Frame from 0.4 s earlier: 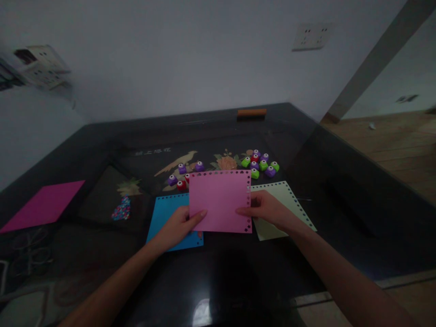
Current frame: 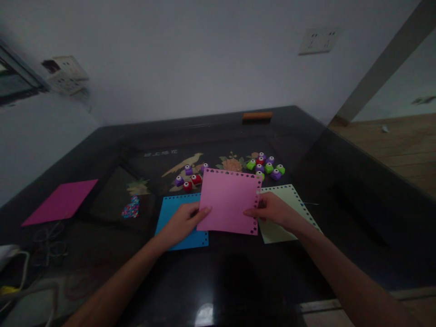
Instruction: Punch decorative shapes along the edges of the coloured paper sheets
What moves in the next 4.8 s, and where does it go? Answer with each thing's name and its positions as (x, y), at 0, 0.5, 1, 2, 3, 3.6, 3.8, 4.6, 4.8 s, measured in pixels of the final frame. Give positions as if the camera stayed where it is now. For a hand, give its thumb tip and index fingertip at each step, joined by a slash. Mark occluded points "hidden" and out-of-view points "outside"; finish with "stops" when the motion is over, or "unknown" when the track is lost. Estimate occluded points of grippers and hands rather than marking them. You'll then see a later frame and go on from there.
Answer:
light pink paper sheet with punched edges: (229, 201) (237, 189) (239, 183) (237, 179) (237, 177) (236, 177) (234, 176) (229, 181) (229, 181)
purple craft punch: (203, 169) (203, 169) (206, 168) (224, 218) stops
left hand: (211, 208)/(209, 220) (202, 176)/(207, 173) (208, 170)/(207, 169) (228, 222)/(230, 211) (225, 224)/(225, 212) (228, 227)/(226, 213) (228, 225)/(228, 213) (225, 222)/(228, 212) (226, 221)/(228, 211)
right hand: (244, 214)/(248, 217) (247, 203)/(251, 206) (248, 197)/(251, 200) (245, 199)/(244, 196) (237, 205)/(241, 207) (235, 207)/(240, 210) (234, 209)/(239, 213) (230, 213)/(235, 218) (230, 212)/(233, 216)

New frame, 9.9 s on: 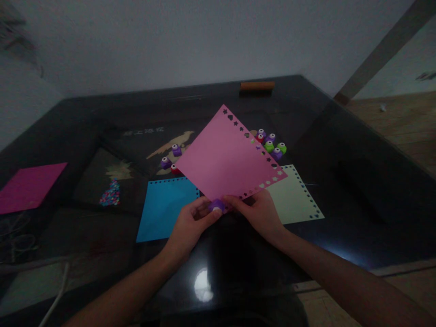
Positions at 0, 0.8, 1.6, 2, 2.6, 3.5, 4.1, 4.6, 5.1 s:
light pink paper sheet with punched edges: (229, 160) (242, 151) (246, 148) (247, 146) (240, 152) (316, 158) (327, 158) stops
purple craft punch: (217, 206) (214, 208) (211, 205) (210, 201) (203, 196) (208, 193) (240, 147) (241, 137) (248, 137)
left hand: (223, 208)/(224, 196) (220, 216)/(221, 198) (212, 213)/(216, 193) (212, 208)/(216, 194) (209, 195)/(214, 188) (213, 199)/(216, 186) (244, 152)/(245, 146) (245, 139)/(242, 133) (251, 141)/(247, 134)
right hand: (225, 197)/(227, 200) (234, 188)/(236, 193) (235, 189)/(238, 194) (238, 182)/(240, 193) (248, 172)/(245, 169) (325, 177)/(327, 168) (338, 177)/(336, 167) stops

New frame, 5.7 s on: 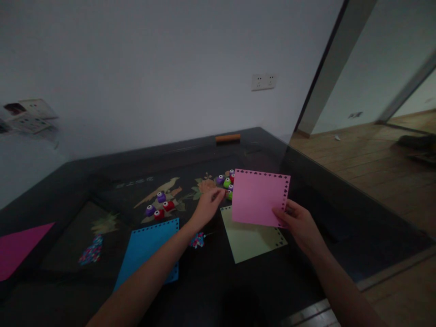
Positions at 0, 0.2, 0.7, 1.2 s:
light pink paper sheet with punched edges: (260, 198) (250, 207) (245, 216) (258, 215)
left hand: (223, 192)/(228, 194) (227, 210)/(230, 217) (225, 221)/(226, 226) (222, 220)/(225, 224)
right hand: (272, 208)/(271, 202) (265, 213)/(265, 208) (265, 211)/(265, 208) (273, 207)/(275, 203)

